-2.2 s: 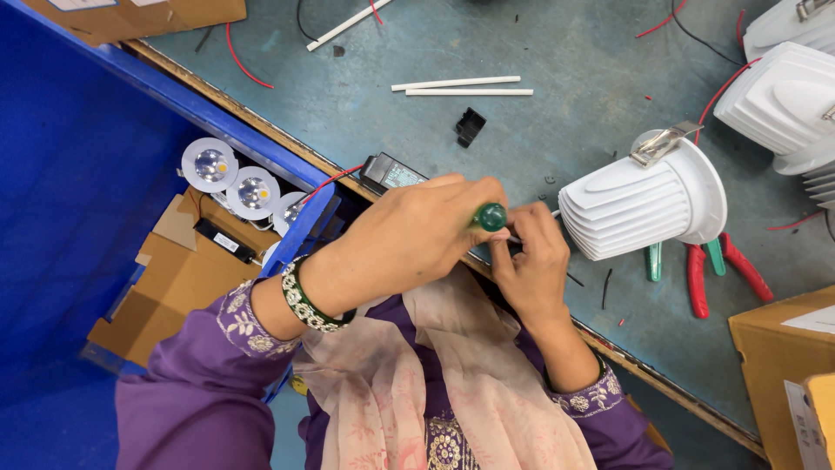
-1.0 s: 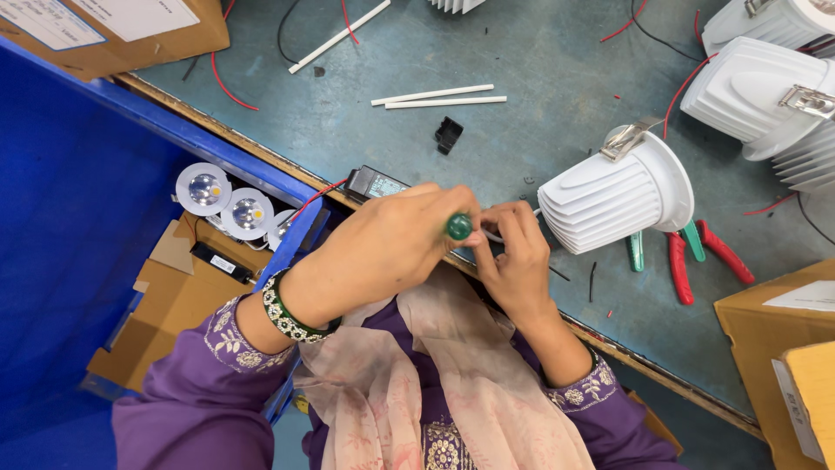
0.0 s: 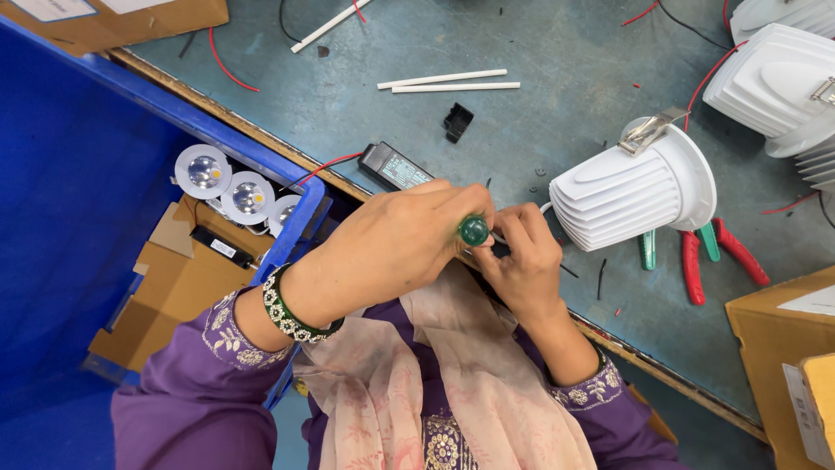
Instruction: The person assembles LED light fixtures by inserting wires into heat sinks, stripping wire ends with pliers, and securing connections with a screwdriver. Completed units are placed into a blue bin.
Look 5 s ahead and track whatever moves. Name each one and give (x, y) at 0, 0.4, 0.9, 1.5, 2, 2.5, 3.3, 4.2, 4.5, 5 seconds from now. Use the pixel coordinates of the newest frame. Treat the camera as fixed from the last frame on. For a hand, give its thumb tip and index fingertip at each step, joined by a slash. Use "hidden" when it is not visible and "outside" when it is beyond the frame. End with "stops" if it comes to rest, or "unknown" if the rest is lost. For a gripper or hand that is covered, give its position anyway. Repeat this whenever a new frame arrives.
green-handled screwdriver: (474, 231) (475, 238) (474, 240) (476, 248) (478, 245) (482, 254) (482, 257) (453, 221) (450, 213) (451, 221)
left hand: (474, 233)/(476, 220) (474, 241)/(472, 227) (475, 240)/(472, 229) (471, 245)/(474, 231) (473, 245)/(476, 229) (474, 250)/(480, 235) (467, 248)/(484, 233) (486, 236)/(469, 213) (479, 228)/(464, 209) (472, 231)/(467, 215)
right hand: (477, 228)/(492, 223) (468, 230)/(493, 225) (459, 235)/(494, 224) (467, 233)/(495, 227) (468, 236)/(491, 224) (463, 240)/(495, 214) (467, 241)/(499, 228) (482, 234)/(497, 232) stops

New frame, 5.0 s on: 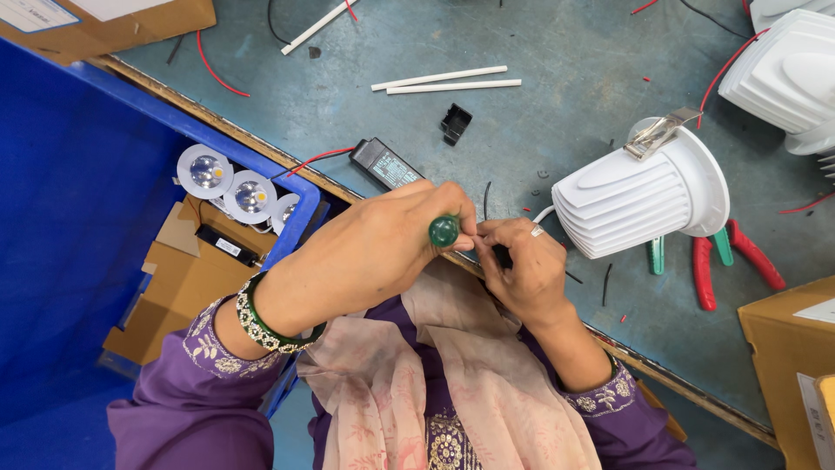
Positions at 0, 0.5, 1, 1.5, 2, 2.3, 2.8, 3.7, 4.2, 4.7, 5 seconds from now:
green-handled screwdriver: (444, 231) (444, 236) (446, 239) (460, 251) (470, 254) (463, 243) (387, 138) (442, 204) (439, 202) (376, 119) (360, 103)
black LED driver: (394, 170) (399, 172) (402, 171) (404, 173) (403, 177) (398, 177) (424, 209) (424, 229) (425, 224) (386, 232) (400, 231)
left hand: (466, 242)/(461, 225) (463, 243)/(461, 229) (466, 246)/(461, 232) (457, 250)/(466, 242) (466, 254)/(464, 240) (464, 249)/(465, 235) (427, 161)/(416, 149) (440, 254)/(438, 197) (444, 250)/(436, 193) (391, 130)/(386, 104) (407, 269)/(419, 184)
right hand: (476, 236)/(494, 236) (475, 235)/(493, 237) (476, 238)/(492, 238) (480, 240)/(491, 238) (478, 236)/(487, 242) (474, 235)/(485, 223) (503, 258)/(521, 247) (467, 228)/(470, 218) (468, 227)/(472, 224) (466, 229)/(467, 223) (464, 229)/(465, 223)

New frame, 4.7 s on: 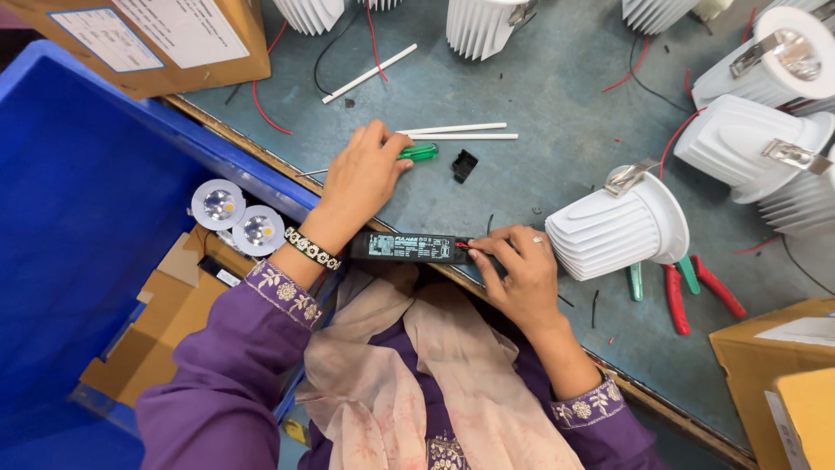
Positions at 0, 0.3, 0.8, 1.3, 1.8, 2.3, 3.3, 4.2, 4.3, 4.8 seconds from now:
green-handled screwdriver: (402, 155) (393, 138) stops
black LED driver: (410, 247) (422, 247) (415, 229) (416, 230) (411, 229) (413, 230) (414, 232) (441, 255) stops
small black plastic cap: (463, 166) (463, 166) (461, 161) (492, 219) (461, 232) (464, 239) (464, 239) (482, 259) stops
left hand: (413, 165)/(411, 144) (422, 285)/(439, 209) (417, 246)/(418, 204) (414, 248)/(418, 207) (411, 250)/(416, 209) (412, 251)/(415, 211) (414, 254)/(417, 214) (434, 268)/(437, 241) stops
right hand: (476, 250)/(478, 244) (475, 250)/(476, 244) (449, 172)/(450, 142) (475, 219)/(486, 202) (456, 248)/(464, 212) (457, 252)/(462, 235) (458, 256)/(460, 248) (463, 271)/(485, 243) (464, 273)/(486, 247) (463, 272)/(491, 240)

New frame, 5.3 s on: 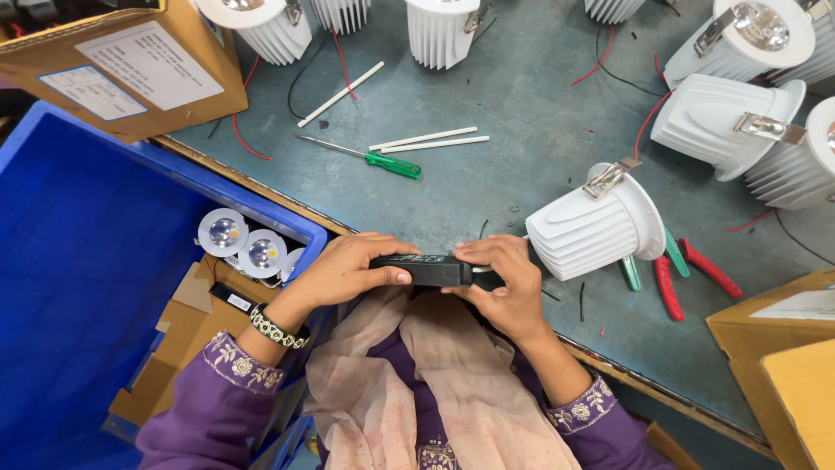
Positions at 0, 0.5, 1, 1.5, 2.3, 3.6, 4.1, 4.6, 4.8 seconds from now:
black LED driver: (417, 269) (413, 269) (382, 282) (120, 414) hidden (120, 379) stops
small black plastic cap: (462, 273) (462, 265) (445, 268) (223, 343) hidden hidden hidden hidden hidden
white finned LED downlight: (595, 225) (595, 225) (592, 216) (318, 212) (112, 442) (244, 305) (248, 307) (241, 310) (243, 316)
left hand: (409, 280)/(418, 256) (410, 277)/(415, 252) (396, 284)/(399, 255) (180, 397)/(187, 352) (95, 467)/(119, 425) (230, 314)/(228, 312) (236, 317)/(225, 316) (228, 319)/(225, 317) (230, 325)/(223, 325)
right hand: (444, 287)/(463, 256) (445, 285)/(470, 254) (642, 203)/(633, 203) (349, 170)/(369, 187) (95, 457)/(31, 453) (243, 245)/(219, 196) (246, 245)/(220, 195) (241, 246)/(215, 195) (242, 246)/(213, 196)

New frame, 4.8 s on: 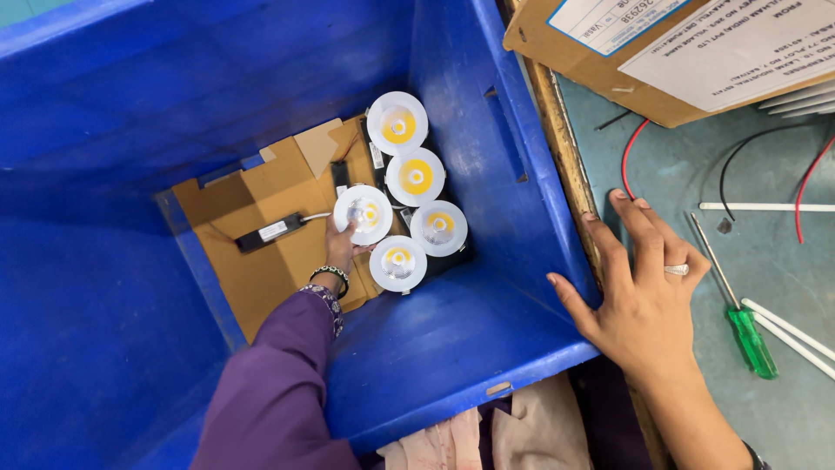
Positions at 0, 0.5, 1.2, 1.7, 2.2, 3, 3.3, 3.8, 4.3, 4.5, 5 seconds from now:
black LED driver: (270, 231) (270, 231) (269, 235) (276, 229) (336, 256) hidden hidden hidden hidden hidden hidden
white finned LED downlight: (363, 215) (373, 214) (381, 208) stops
left hand: (354, 221)/(345, 211) (364, 220)/(349, 207) (287, 210)/(271, 219) (306, 248)/(296, 230) (345, 269)/(326, 255) (380, 247)/(364, 240) (382, 256)/(372, 247) (388, 299)/(386, 284) (457, 308)/(469, 268) (506, 296)/(510, 246) (599, 313)/(615, 263)
right hand: (553, 279)/(590, 219) (554, 278)/(591, 217) (558, 275)/(599, 221) (555, 267)/(594, 217) (556, 275)/(597, 217) (555, 265)/(594, 206) (556, 265)/(593, 210) (557, 259)/(600, 216) outside outside outside

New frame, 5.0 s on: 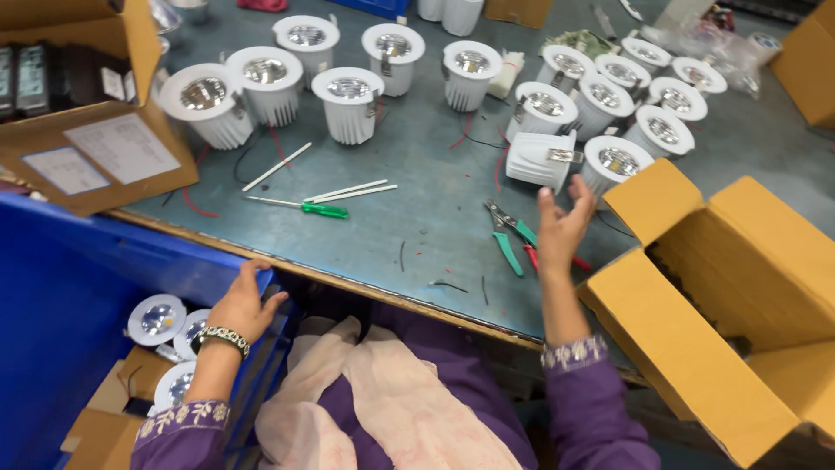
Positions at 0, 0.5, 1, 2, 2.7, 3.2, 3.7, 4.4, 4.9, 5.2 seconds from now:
white finned LED downlight: (540, 159) (541, 156) (429, 190) (435, 190) (446, 215) stops
thin white sleeve tube: (277, 167) (277, 167) (277, 167) (278, 148) hidden hidden hidden hidden (366, 245) (385, 230)
left hand: (281, 294)/(257, 266) (287, 291)/(260, 259) (268, 270)/(247, 257) (261, 164)/(259, 163) outside unknown
right hand: (541, 194)/(564, 183) (564, 157)/(563, 165) (463, 172)/(459, 174) (421, 237)/(405, 226) (476, 292)/(474, 282) (475, 357)/(471, 350) (481, 363)/(479, 356) (491, 335)/(489, 331) (473, 256)/(471, 248) (405, 285)/(397, 272)

